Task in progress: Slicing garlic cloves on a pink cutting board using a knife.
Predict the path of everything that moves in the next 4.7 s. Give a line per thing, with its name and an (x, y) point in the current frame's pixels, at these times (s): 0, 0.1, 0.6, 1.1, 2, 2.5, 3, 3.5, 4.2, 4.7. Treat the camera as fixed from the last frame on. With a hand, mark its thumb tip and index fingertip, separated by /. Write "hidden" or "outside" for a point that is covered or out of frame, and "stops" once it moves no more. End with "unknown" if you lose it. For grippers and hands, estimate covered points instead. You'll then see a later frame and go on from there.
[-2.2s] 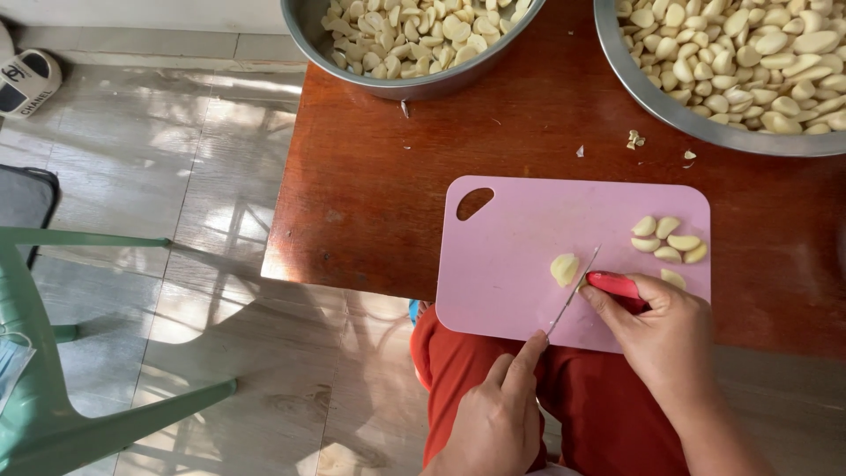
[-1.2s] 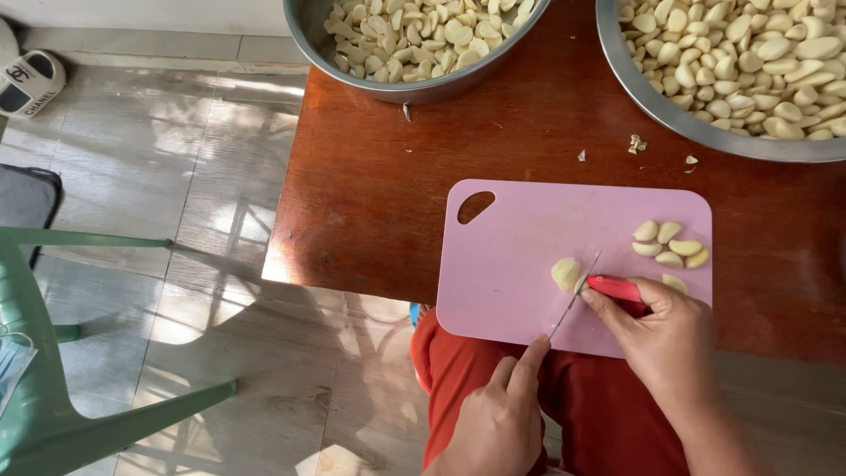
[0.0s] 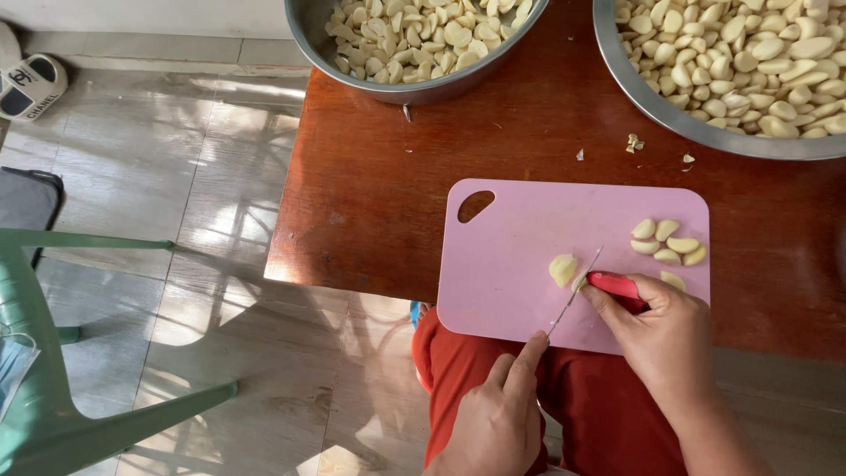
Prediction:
peeled garlic clove: (580, 283) (581, 281) (583, 282) (581, 282) (581, 278) (581, 279) (579, 277) (576, 275) (577, 275) (504, 39)
left hand: (522, 387)/(539, 335) (521, 386)/(539, 336) (531, 377)/(540, 331) (529, 377)/(541, 332) (527, 380)/(542, 328) (517, 375)/(539, 324) (505, 380)/(538, 324) (516, 372)/(539, 322) (520, 375)/(542, 323) (525, 373)/(536, 324)
right hand: (588, 292)/(598, 279) (588, 292)/(597, 278) (590, 291)/(597, 278) (588, 292)/(597, 278) (587, 290)/(596, 275) (587, 290)/(595, 276) (584, 285)/(592, 272) (575, 282)/(589, 272) (570, 289)/(585, 280) (557, 42)/(563, 53)

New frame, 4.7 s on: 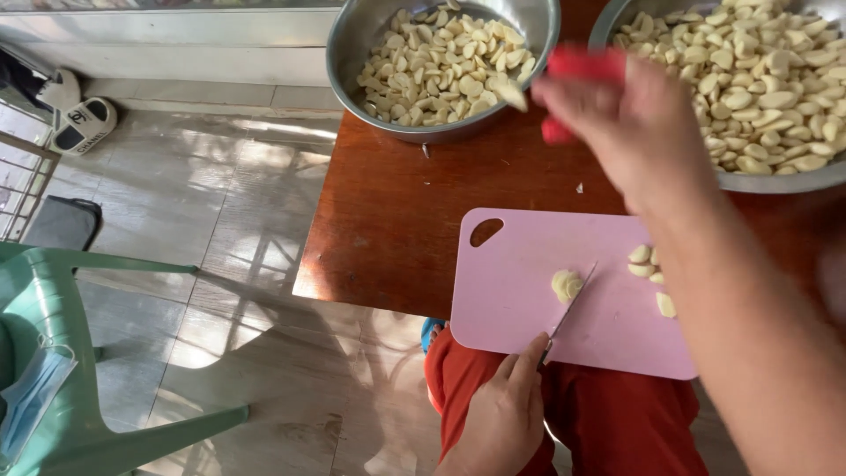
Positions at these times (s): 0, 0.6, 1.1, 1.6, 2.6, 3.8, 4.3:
peeled garlic clove: (666, 304) (665, 301) (608, 292) (592, 298) (585, 297) stops
right hand: (550, 95)/(557, 102) (670, 310)/(685, 305) (608, 305)/(616, 285) (592, 309)/(600, 291) (585, 301)/(596, 290) stops

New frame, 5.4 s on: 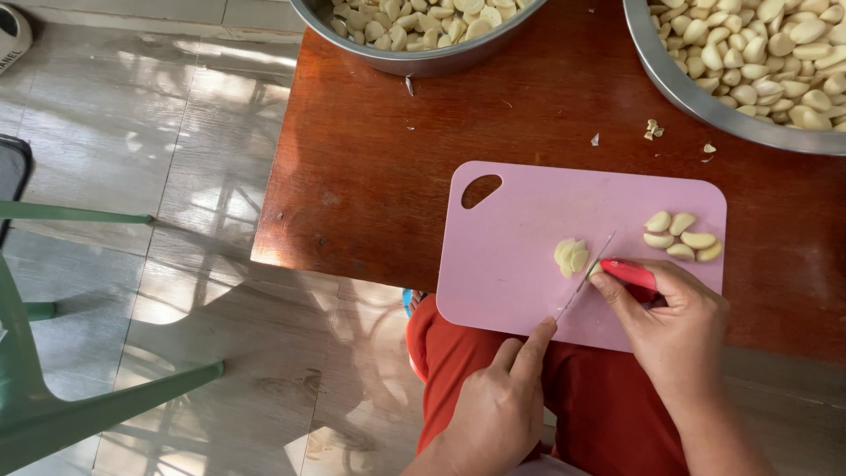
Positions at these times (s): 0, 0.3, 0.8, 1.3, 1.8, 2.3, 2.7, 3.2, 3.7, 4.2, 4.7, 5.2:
small kitchen knife: (576, 291) (579, 287) (579, 288) (577, 289) (575, 291) (582, 282) (591, 267) (575, 284) (580, 288) (580, 286) (586, 276) (591, 266)
left hand: (522, 374)/(545, 321) (520, 370)/(547, 318) (519, 376)/(545, 322) (518, 374)/(542, 323) (514, 372)/(542, 323) (525, 370)/(551, 314) (534, 360)/(558, 301) (518, 367)/(543, 314) (516, 372)/(543, 319) (519, 370)/(545, 318) (526, 366)/(552, 310) (534, 355)/(557, 299)

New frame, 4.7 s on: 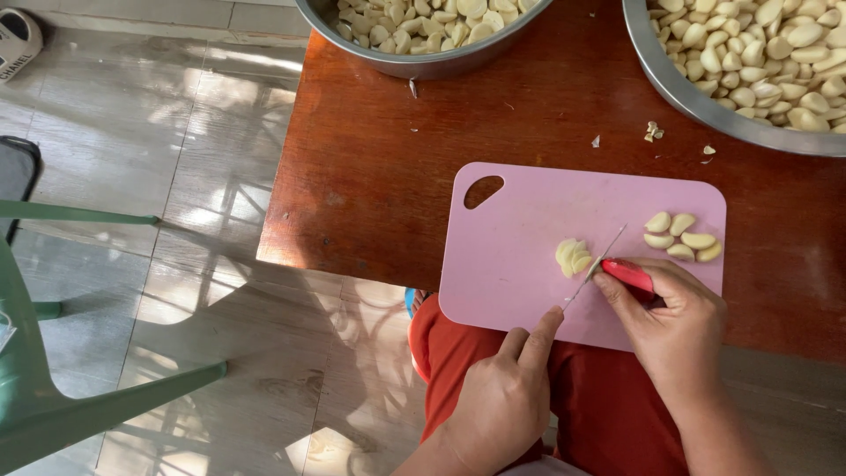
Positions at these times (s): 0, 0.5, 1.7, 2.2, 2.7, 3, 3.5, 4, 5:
small kitchen knife: (587, 278) (592, 268) (581, 284) (582, 285) (591, 270) (589, 271) (580, 281) (565, 279) (571, 287)
left hand: (528, 367)/(553, 312) (536, 356)/(559, 300) (522, 368)/(546, 317) (524, 369)/(548, 317) (537, 358)/(558, 303) (533, 359)/(557, 304) (520, 364)/(544, 313) (515, 366)/(533, 314) (521, 366)/(538, 317)

